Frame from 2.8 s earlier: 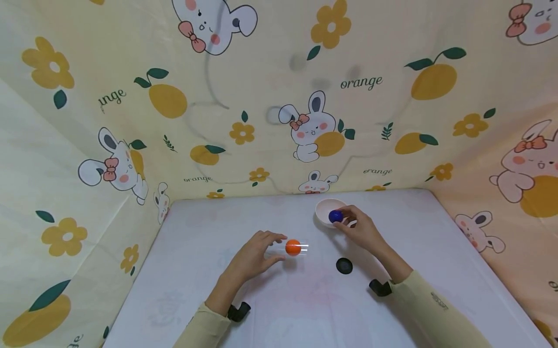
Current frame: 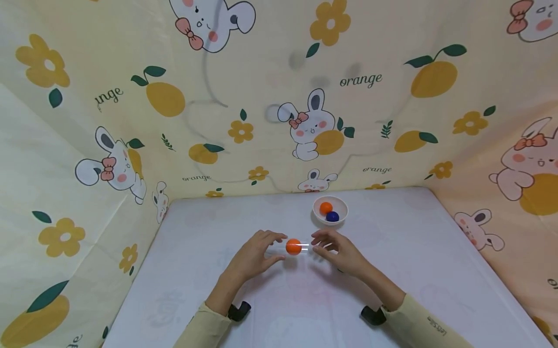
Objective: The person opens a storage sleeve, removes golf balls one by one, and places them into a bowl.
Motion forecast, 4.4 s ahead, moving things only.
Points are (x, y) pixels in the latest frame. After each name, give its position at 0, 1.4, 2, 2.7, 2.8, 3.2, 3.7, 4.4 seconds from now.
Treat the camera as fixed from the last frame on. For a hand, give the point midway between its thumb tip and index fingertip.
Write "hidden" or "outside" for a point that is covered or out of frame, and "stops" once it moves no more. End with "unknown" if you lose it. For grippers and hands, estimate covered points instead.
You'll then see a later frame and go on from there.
orange golf ball: (294, 246) (294, 247) (310, 247) (313, 246) (314, 243) (321, 233) (331, 219) (330, 212)
right hand: (317, 243) (311, 247) (312, 248) (315, 245) (317, 244) (323, 233) (335, 220) (333, 213)

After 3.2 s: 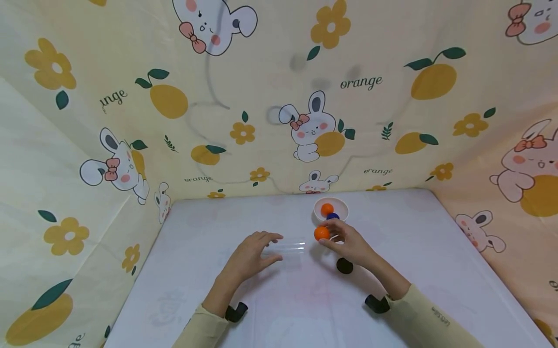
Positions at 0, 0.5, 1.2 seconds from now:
orange golf ball: (322, 234) (332, 220) (330, 213)
right hand: (324, 234) (335, 221) (333, 214)

